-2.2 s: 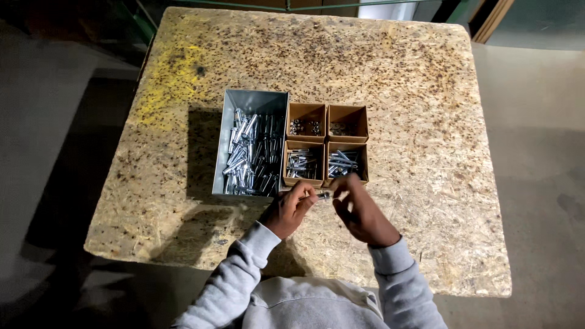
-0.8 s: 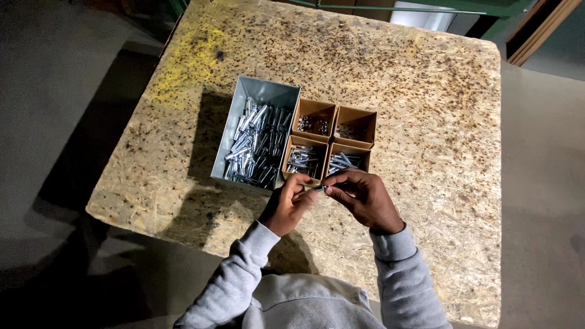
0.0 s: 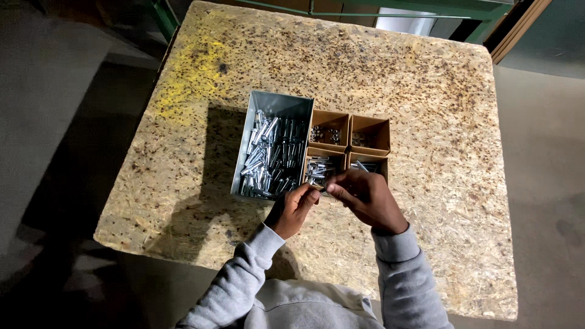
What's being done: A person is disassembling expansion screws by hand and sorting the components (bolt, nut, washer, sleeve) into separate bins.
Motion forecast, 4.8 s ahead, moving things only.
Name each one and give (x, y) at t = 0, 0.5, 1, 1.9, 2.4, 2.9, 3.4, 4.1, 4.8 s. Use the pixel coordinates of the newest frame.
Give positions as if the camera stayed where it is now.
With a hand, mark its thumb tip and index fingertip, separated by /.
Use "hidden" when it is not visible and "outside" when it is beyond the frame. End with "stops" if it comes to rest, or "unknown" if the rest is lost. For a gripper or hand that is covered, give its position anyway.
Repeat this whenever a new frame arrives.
steel expansion bolt: (316, 189) (302, 179) (311, 180) (315, 188) (318, 194) (304, 188) (335, 208) hidden hidden
left hand: (317, 191)/(319, 200) (296, 175)/(303, 193) (309, 177)/(308, 190) (315, 184)/(321, 193) (312, 185)/(322, 195) (302, 190)/(310, 188) (328, 198)/(330, 211) (265, 171)/(262, 170) (316, 193)/(318, 194)
right hand: (326, 188)/(327, 185) (346, 133)/(335, 129) (312, 183)/(308, 170) (358, 142)/(373, 130) (381, 162)/(379, 155) (330, 173)/(328, 169) (351, 203)/(349, 201) (377, 190)/(372, 187) (348, 193)/(336, 207)

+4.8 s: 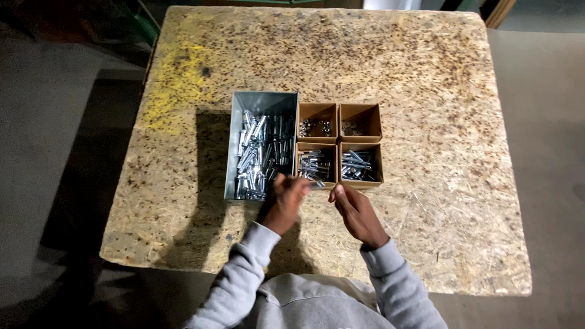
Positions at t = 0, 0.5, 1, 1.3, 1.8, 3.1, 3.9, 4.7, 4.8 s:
steel expansion bolt: (310, 184) (319, 186) (322, 186) (321, 185) (298, 175) (309, 178) (302, 187) (303, 205) (308, 206)
left hand: (306, 188)/(309, 189) (311, 185)/(313, 192) (310, 186)/(309, 195) (313, 185)/(312, 194) (292, 179)/(300, 188) (306, 182)/(311, 190) (295, 181)/(311, 188) (295, 195)/(306, 210) (300, 198)/(308, 213)
right hand: (338, 186)/(328, 200) (341, 187)/(339, 173) (338, 178)/(339, 184) (330, 181)/(331, 181) (353, 147)/(360, 133) (363, 131)/(392, 100) (371, 149)/(371, 144) (311, 196)/(307, 198) (307, 214)/(305, 202)

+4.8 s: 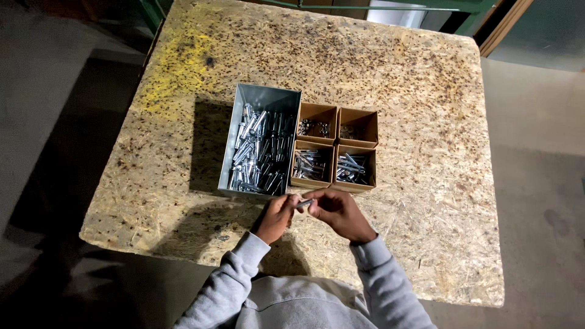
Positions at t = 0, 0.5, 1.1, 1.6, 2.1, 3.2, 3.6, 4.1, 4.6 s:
steel expansion bolt: (304, 203) (373, 154) hidden hidden hidden hidden hidden hidden hidden
steel expansion bolt: hidden hidden hidden (279, 167) (312, 200) (321, 197) (306, 181) (296, 174) (308, 185)
left hand: (296, 194)/(302, 210) (263, 174)/(278, 183) (271, 166)/(267, 159) (272, 171)/(270, 178) (308, 205)/(308, 195) (310, 203)/(311, 200) (298, 188)/(306, 195) (284, 181)/(293, 192) (302, 185)/(303, 198)
right hand: (304, 209)/(302, 197) (381, 165)/(383, 166) (347, 223)/(348, 215) (324, 195)/(323, 206) (331, 188)/(327, 209) (338, 190)/(337, 192) (333, 185)/(332, 177) (324, 117)/(330, 123) (314, 180)/(311, 176)

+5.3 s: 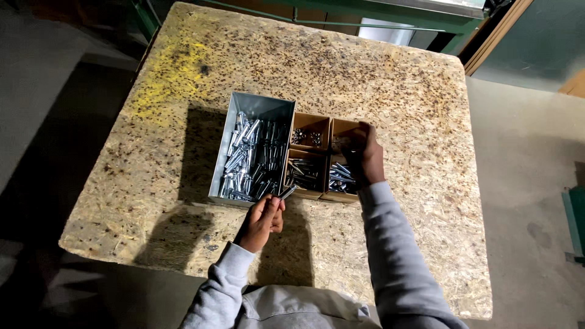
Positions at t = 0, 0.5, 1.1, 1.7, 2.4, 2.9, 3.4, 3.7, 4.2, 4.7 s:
steel expansion bolt: (286, 193) (303, 208) hidden hidden hidden hidden hidden hidden hidden hidden
steel expansion bolt: hidden hidden hidden hidden (292, 189) (298, 189) (302, 196) (301, 198) (301, 194) (284, 194)
small hex nut: hidden hidden hidden hidden hidden (307, 190) (308, 195) (308, 197) (311, 192) (351, 156)
left hand: (275, 198)/(284, 210) (293, 212)/(297, 219) (260, 204)/(270, 211) (255, 186)/(248, 183) (283, 188)/(285, 188) (291, 194)/(292, 193) (291, 198)/(294, 197) (293, 196)/(296, 199) (298, 197)/(297, 194) (274, 188)/(282, 190)
right hand: (338, 147)/(353, 124) (322, 206)/(321, 200) (307, 188)/(311, 174) (354, 184)/(358, 177) (314, 187)/(311, 197) (317, 203)/(322, 183) (318, 189)/(318, 196) (306, 203)/(306, 195) (311, 198)/(310, 186) (347, 162)/(349, 150)

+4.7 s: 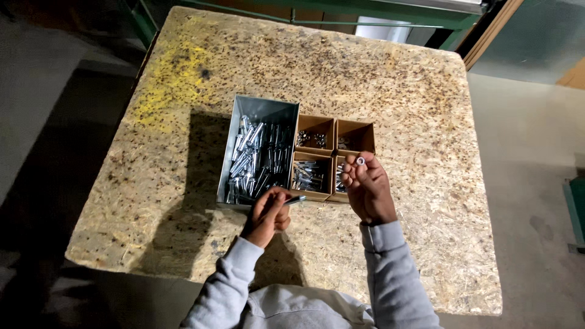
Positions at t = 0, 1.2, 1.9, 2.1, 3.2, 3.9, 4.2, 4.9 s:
steel expansion bolt: (293, 200) (291, 190) (309, 204) (299, 207) (379, 189) (361, 175) hidden hidden
metal expansion sleeve: hidden hidden (311, 203) (355, 187) hidden hidden hidden hidden
left hand: (283, 195)/(291, 196) (280, 187)/(286, 187) (294, 193)/(308, 197) (289, 197)/(306, 200) (271, 169)/(267, 175) (269, 170)/(266, 178) (286, 170)/(286, 171) (325, 195)/(321, 196)
right hand: (357, 167)/(358, 155) (361, 164)/(369, 139) (318, 204)/(319, 201) (358, 193)/(357, 183) (388, 181)/(372, 172) (413, 172)/(373, 170) (393, 181)/(377, 181) (341, 189)/(333, 189)

